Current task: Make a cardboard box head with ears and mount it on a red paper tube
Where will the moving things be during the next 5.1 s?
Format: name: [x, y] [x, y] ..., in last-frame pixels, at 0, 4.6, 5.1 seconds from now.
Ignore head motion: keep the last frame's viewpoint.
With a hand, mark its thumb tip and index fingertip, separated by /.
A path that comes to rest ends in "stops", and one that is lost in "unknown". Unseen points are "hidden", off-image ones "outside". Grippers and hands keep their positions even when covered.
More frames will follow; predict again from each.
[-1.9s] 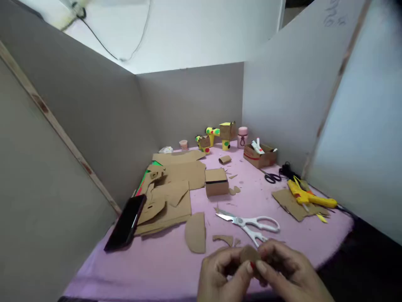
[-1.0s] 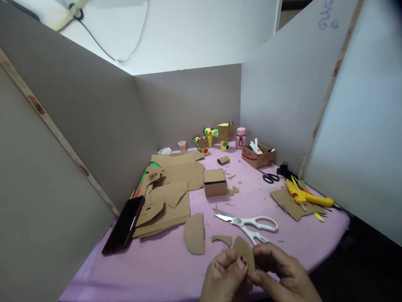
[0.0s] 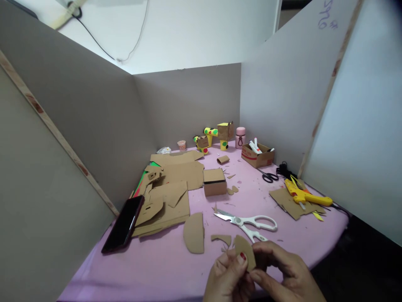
small rounded cardboard piece: [245, 253] [220, 235] [235, 264]
black-handled scissors: [269, 176] [266, 231] [269, 237]
left hand: [247, 254]/[248, 254] [221, 230]/[221, 238] [235, 262]/[237, 268]
right hand: [252, 273]/[246, 259] [273, 248]/[258, 236] unknown

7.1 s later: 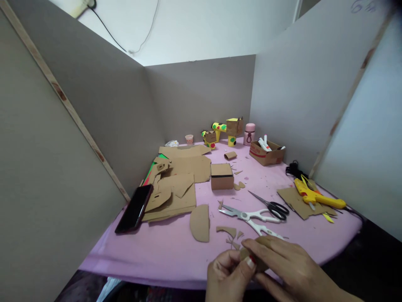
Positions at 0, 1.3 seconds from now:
small rounded cardboard piece: [252, 258] [243, 250]
left hand: [255, 259]/[254, 270] [246, 245]/[242, 250]
right hand: [258, 263]/[243, 248] [274, 206]/[269, 197]

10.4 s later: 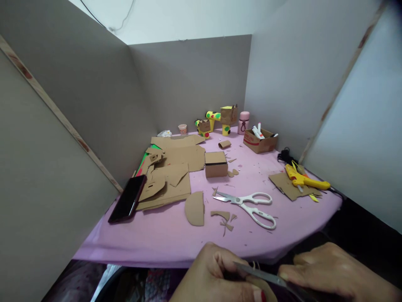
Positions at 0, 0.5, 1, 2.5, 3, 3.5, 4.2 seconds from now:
small rounded cardboard piece: [264, 289] [249, 256] [240, 237] [233, 226] [218, 223] [221, 226] [222, 226]
black-handled scissors: [281, 283] [275, 243] [264, 232] [246, 213] [251, 231] [250, 251] [247, 248]
left hand: outside [254, 256]/[259, 271] [242, 235]/[245, 238] [233, 222]/[234, 218] [219, 220]/[219, 227] [221, 226]/[220, 230] [224, 227]/[221, 228]
right hand: outside [264, 275]/[257, 236] [248, 240]/[246, 217] [237, 232]/[231, 207] [250, 234]/[239, 230] [246, 278]/[236, 244] [243, 274]/[233, 239]

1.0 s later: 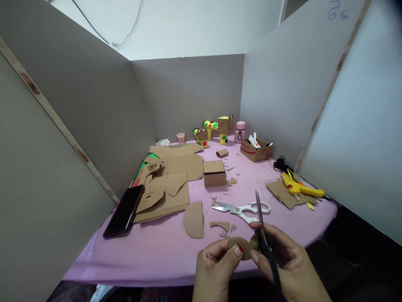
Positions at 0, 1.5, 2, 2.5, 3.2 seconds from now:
small rounded cardboard piece: [242, 248] [235, 237] [219, 235] [223, 237] [224, 237]
black-handled scissors: [264, 242] [246, 223] [253, 242] [252, 263] [249, 260]
left hand: [244, 246]/[246, 249] [235, 232]/[235, 228] [220, 231]/[220, 238] [222, 238]/[221, 241] [226, 239]/[223, 239]
right hand: [250, 251]/[246, 227] [238, 243]/[232, 217] [251, 245]/[240, 241] [249, 293]/[238, 256] [245, 288]/[235, 250]

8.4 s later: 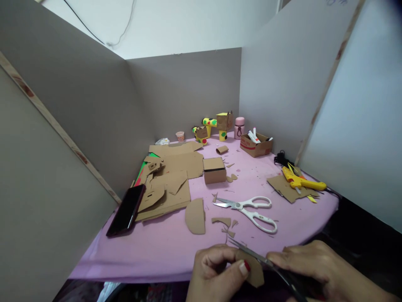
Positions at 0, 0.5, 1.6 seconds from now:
small rounded cardboard piece: [251, 268] [244, 261] [244, 260]
black-handled scissors: [271, 266] [277, 269] [271, 248]
left hand: [253, 265]/[258, 279] [247, 256]/[251, 265] [245, 256]/[248, 264]
right hand: outside/[273, 288] [273, 286]/[256, 248] [260, 261]/[247, 237]

